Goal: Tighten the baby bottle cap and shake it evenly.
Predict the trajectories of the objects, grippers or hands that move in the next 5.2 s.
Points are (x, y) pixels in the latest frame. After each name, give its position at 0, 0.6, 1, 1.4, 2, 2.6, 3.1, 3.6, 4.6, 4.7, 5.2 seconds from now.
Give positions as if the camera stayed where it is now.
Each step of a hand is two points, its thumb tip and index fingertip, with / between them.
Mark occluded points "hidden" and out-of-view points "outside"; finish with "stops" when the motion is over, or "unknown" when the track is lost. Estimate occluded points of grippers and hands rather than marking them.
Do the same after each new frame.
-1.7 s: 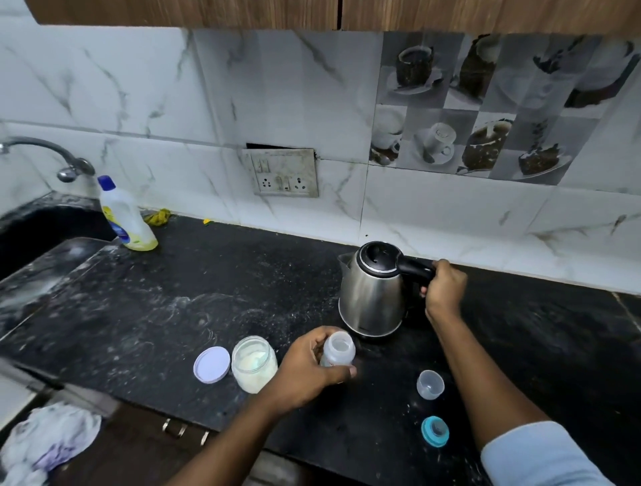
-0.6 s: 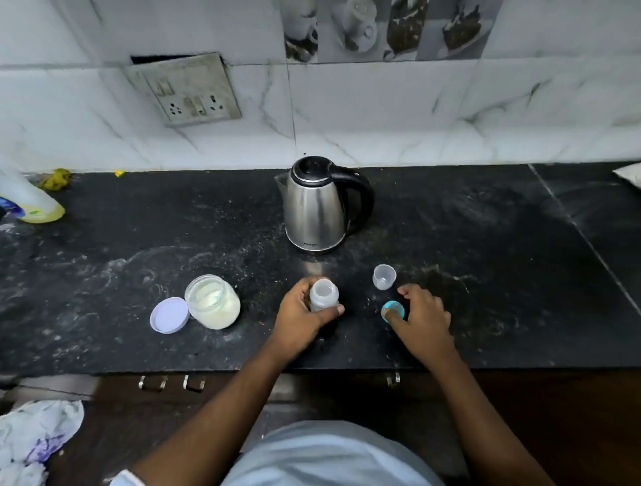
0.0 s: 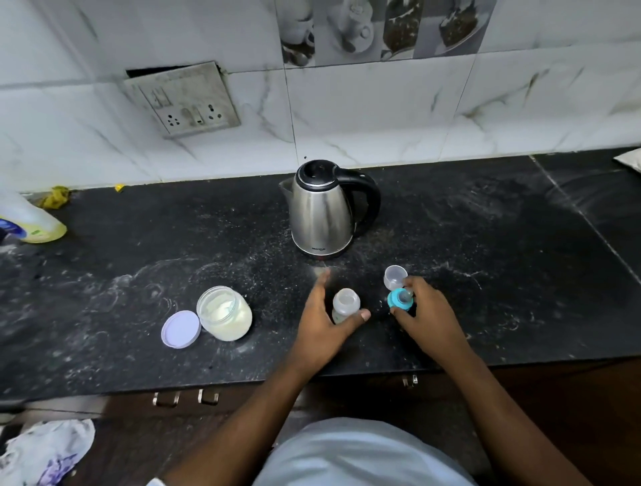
translucent baby bottle: (346, 306) (346, 306) (345, 308) (346, 298) (352, 286) (352, 288) (355, 294) (343, 302) (345, 294) (339, 294) (342, 299)
teal nipple ring: (401, 299) (322, 284) (291, 275) (293, 265) (325, 248) (328, 250) (338, 249) (320, 251) (315, 249) (313, 248) (314, 258)
left hand: (368, 313)/(332, 272) (317, 271)/(332, 280) (285, 254)/(316, 272) (285, 246)/(305, 255) (343, 254)/(339, 237) (359, 258)/(325, 196) (363, 261)/(327, 199) (363, 243)/(351, 194) (360, 227)/(332, 180) (357, 231)/(332, 178) (366, 243)/(354, 187)
right hand: (394, 309)/(403, 286) (346, 314)/(367, 267) (338, 328)/(347, 294) (333, 310)/(346, 281) (331, 292)/(353, 260) (331, 295)/(342, 258) (338, 290)/(350, 255) (340, 282)/(324, 282) (352, 276)/(338, 272) (355, 267)/(333, 283) (345, 270)/(320, 296)

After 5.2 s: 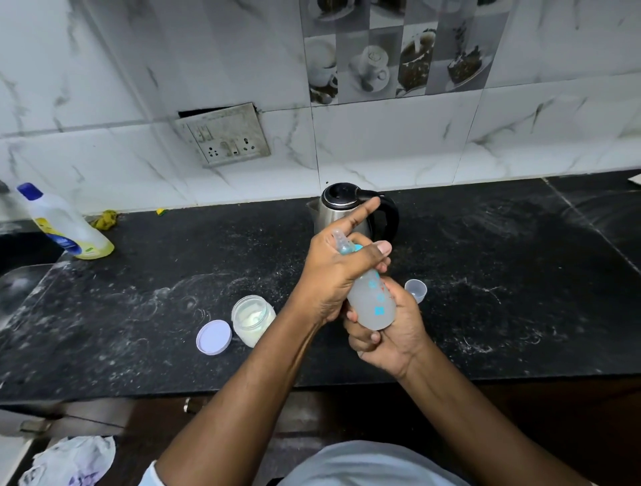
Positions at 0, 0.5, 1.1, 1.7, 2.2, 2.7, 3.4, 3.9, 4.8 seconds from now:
translucent baby bottle: (370, 297) (349, 308) (352, 300) (365, 305) (362, 324) (371, 319) (382, 305) (382, 324) (397, 302)
teal nipple ring: (352, 250) (344, 278) (355, 283) (365, 292) (368, 284) (376, 286) (394, 275) (389, 292) (418, 278)
clear plastic bottle cap: (415, 291) (411, 286) (385, 260) (374, 278) (370, 268) (376, 269) (400, 262) (392, 278) (427, 266)
left hand: (390, 247)/(379, 201) (377, 288)/(358, 288) (369, 310)/(362, 288) (383, 320)/(375, 301) (378, 328)/(390, 313) (394, 325)/(395, 308) (397, 332)/(374, 293) (400, 346)/(371, 317) (346, 334)/(330, 309)
right hand: (371, 274)/(350, 295) (402, 289)/(411, 278) (379, 280)/(384, 248) (377, 294)/(360, 279) (368, 237)/(347, 238) (353, 235)/(360, 252) (387, 270)/(398, 244) (371, 320)/(391, 261) (396, 307)/(424, 255)

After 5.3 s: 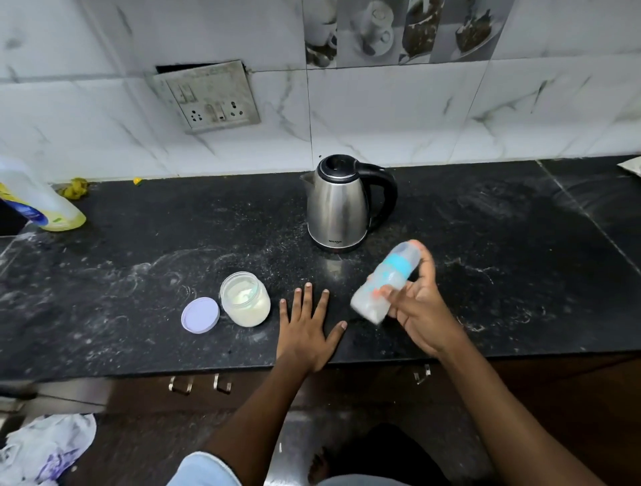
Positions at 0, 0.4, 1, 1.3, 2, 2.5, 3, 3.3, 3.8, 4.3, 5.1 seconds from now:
translucent baby bottle: (378, 296) (381, 293) (376, 313) (380, 293) (382, 290) (380, 277) (374, 295) (377, 320) (383, 318) (392, 292) (386, 313)
teal nipple ring: (398, 265) (402, 263) (385, 276) (401, 265) (401, 259) (404, 258) (394, 261) (385, 281) (395, 276) (415, 258) (402, 274)
clear plastic bottle cap: (406, 253) (410, 252) (388, 260) (410, 255) (410, 248) (415, 250) (401, 249) (389, 266) (400, 261) (423, 246) (409, 260)
right hand: (379, 297)/(402, 245) (378, 297)/(403, 244) (378, 301)/(393, 242) (378, 293)/(403, 247) (382, 284)/(404, 241) (378, 278)/(400, 243) (376, 290)/(397, 240) (376, 305)/(391, 248) (382, 303)/(399, 247) (394, 289)/(416, 241) (390, 298)/(414, 247)

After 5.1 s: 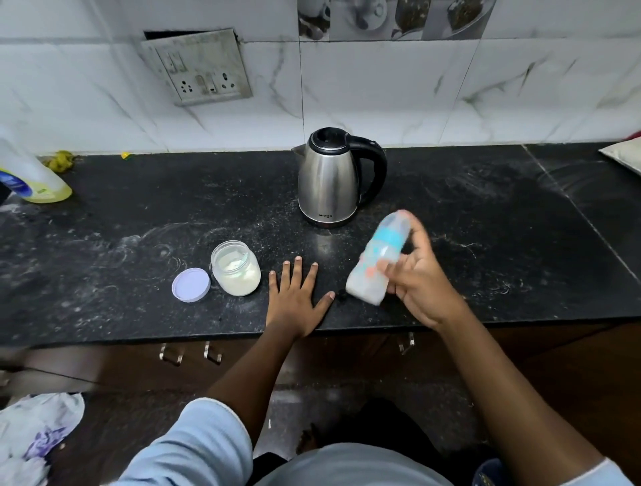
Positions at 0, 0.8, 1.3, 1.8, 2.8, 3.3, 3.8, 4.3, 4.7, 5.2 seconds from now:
translucent baby bottle: (373, 275) (380, 254) (381, 250) (367, 276) (364, 278) (371, 255) (375, 245) (374, 249) (365, 276) (367, 266)
teal nipple ring: (389, 238) (404, 228) (405, 225) (378, 239) (374, 242) (391, 224) (396, 220) (397, 226) (376, 240) (386, 235)
clear plastic bottle cap: (396, 223) (415, 219) (415, 216) (383, 225) (379, 226) (399, 213) (405, 210) (407, 217) (381, 224) (393, 223)
right hand: (377, 259)/(400, 212) (381, 251)/(406, 213) (383, 245)/(406, 210) (371, 259)/(388, 212) (365, 262)/(382, 213) (372, 246)/(392, 209) (378, 237)/(394, 205) (377, 243)/(395, 210) (365, 259)/(379, 215) (371, 254)/(388, 218)

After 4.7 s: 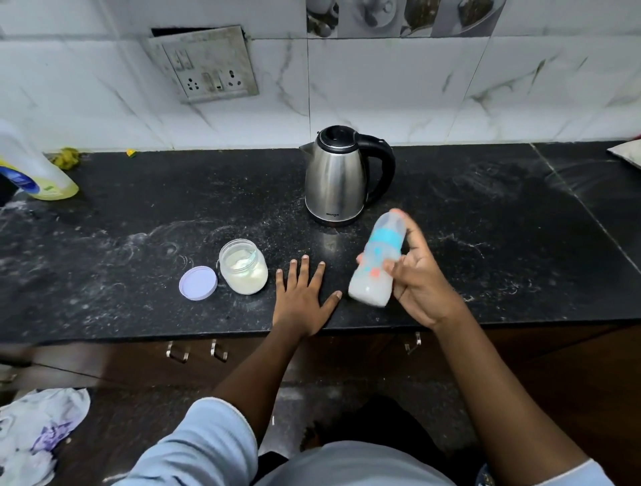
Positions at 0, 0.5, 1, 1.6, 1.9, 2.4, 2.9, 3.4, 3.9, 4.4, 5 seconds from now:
translucent baby bottle: (375, 277) (377, 266) (376, 270) (383, 275) (379, 285) (383, 277) (390, 270) (389, 265) (387, 275) (394, 265) (387, 279)
teal nipple ring: (387, 240) (396, 235) (393, 238) (396, 241) (386, 246) (395, 242) (409, 240) (413, 241) (405, 245) (421, 246) (409, 250)
clear plastic bottle cap: (392, 223) (404, 222) (400, 226) (401, 229) (389, 232) (401, 228) (417, 227) (424, 231) (412, 234) (432, 237) (418, 238)
right hand: (376, 259)/(390, 215) (381, 254)/(398, 218) (380, 257)/(396, 220) (384, 257)/(395, 222) (379, 265)/(389, 221) (387, 258)/(400, 219) (393, 260)/(413, 220) (395, 260)/(415, 224) (393, 265)/(406, 228) (400, 260)/(422, 231) (394, 266)/(413, 232)

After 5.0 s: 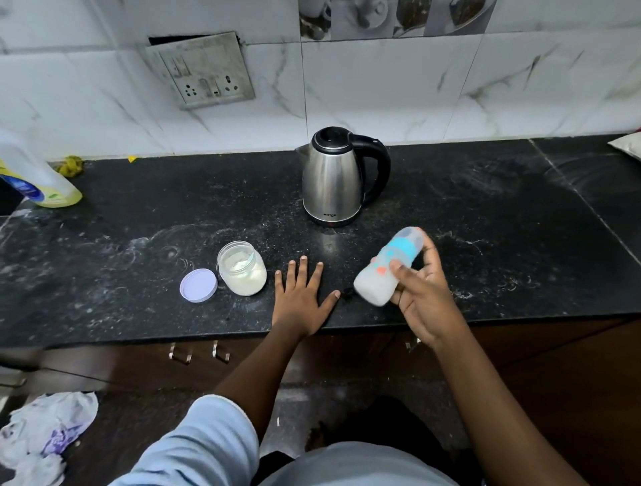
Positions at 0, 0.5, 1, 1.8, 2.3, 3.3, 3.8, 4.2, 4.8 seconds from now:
translucent baby bottle: (382, 278) (374, 284) (375, 267) (373, 264) (359, 279) (374, 255) (380, 252) (366, 264) (365, 273)
teal nipple ring: (403, 248) (392, 252) (398, 240) (397, 240) (377, 248) (403, 238) (407, 238) (390, 241) (385, 244)
clear plastic bottle cap: (412, 236) (400, 240) (407, 229) (408, 231) (385, 236) (415, 231) (420, 232) (399, 232) (393, 233)
right hand: (388, 264)/(407, 231) (379, 269)/(400, 231) (381, 256)/(406, 222) (378, 252)/(403, 224) (363, 264)/(386, 227) (383, 247)/(407, 225) (391, 243)/(409, 227) (375, 250)/(390, 229) (373, 258)/(387, 228)

